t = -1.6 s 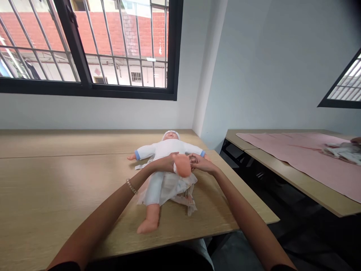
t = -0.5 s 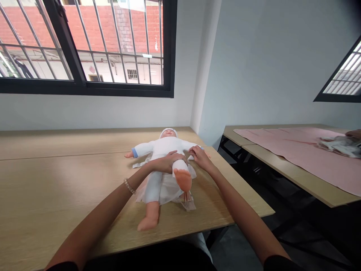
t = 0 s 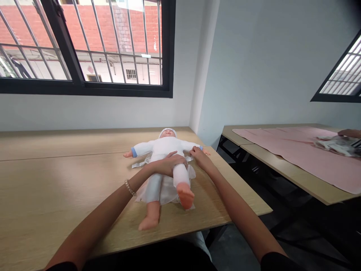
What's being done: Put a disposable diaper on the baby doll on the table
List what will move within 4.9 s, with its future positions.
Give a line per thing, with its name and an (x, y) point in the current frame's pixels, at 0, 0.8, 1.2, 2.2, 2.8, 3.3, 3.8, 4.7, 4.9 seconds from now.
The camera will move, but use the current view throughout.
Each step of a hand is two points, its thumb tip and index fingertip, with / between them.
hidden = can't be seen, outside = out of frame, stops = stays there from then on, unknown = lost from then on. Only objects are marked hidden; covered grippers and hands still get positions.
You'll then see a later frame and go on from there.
white disposable diaper: (168, 186) (169, 187) (168, 190) (170, 188) (170, 188) (171, 188) (171, 184) (172, 165) (170, 158)
left hand: (179, 176)/(188, 170) (179, 175)/(192, 167) (171, 173)/(185, 161) (154, 155)/(148, 158) (156, 189)/(161, 160) (154, 189)/(163, 165) (151, 187)/(165, 184) unknown
right hand: (196, 156)/(190, 157) (183, 163)/(181, 156) (187, 200)/(179, 167) (165, 172)/(160, 167) (186, 184)/(180, 185) (188, 186)/(182, 188) (192, 181)/(184, 183) (187, 166)/(181, 163) (185, 158)/(182, 157)

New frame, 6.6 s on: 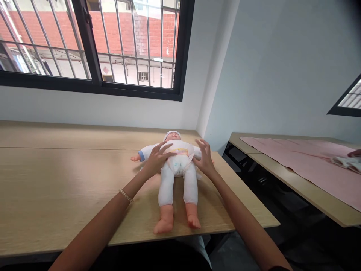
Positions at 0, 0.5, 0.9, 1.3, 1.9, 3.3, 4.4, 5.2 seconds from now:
left hand: (168, 155)/(175, 154) (160, 158)/(163, 161) (169, 156)/(163, 159) (164, 155)/(162, 161) (191, 168)/(197, 160) (189, 168)/(194, 167) (191, 168)/(192, 155) (191, 163)/(187, 153)
right hand: (191, 156)/(192, 147) (197, 156)/(191, 160) (188, 156)/(188, 154) (189, 156)/(186, 152) (192, 155)/(188, 149) (190, 150)/(192, 155) (194, 144)/(191, 149) (189, 150)/(191, 148)

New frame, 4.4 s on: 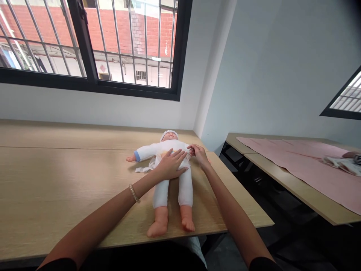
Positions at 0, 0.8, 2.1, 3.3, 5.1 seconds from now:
right hand: (191, 144)/(188, 149) (186, 151)/(187, 148) (183, 153)/(186, 153) (166, 157)/(166, 156) unknown

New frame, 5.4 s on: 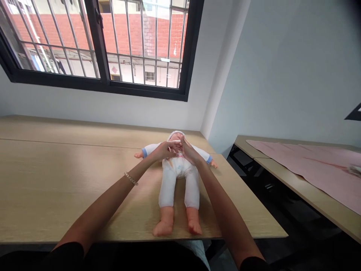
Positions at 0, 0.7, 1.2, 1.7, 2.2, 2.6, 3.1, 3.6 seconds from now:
left hand: (181, 156)/(177, 155) (176, 158)/(169, 156) (177, 160)/(170, 156) (183, 157)/(172, 156) (182, 157)/(167, 153) (179, 155)/(166, 155) (178, 154)/(169, 155) (183, 156)/(172, 157)
right hand: (182, 134)/(173, 139) (180, 150)/(182, 152) (181, 149)/(184, 155) (187, 144)/(191, 158) (189, 145)/(194, 157) (190, 145)/(196, 157) (190, 145)/(194, 155) (183, 147)/(189, 157)

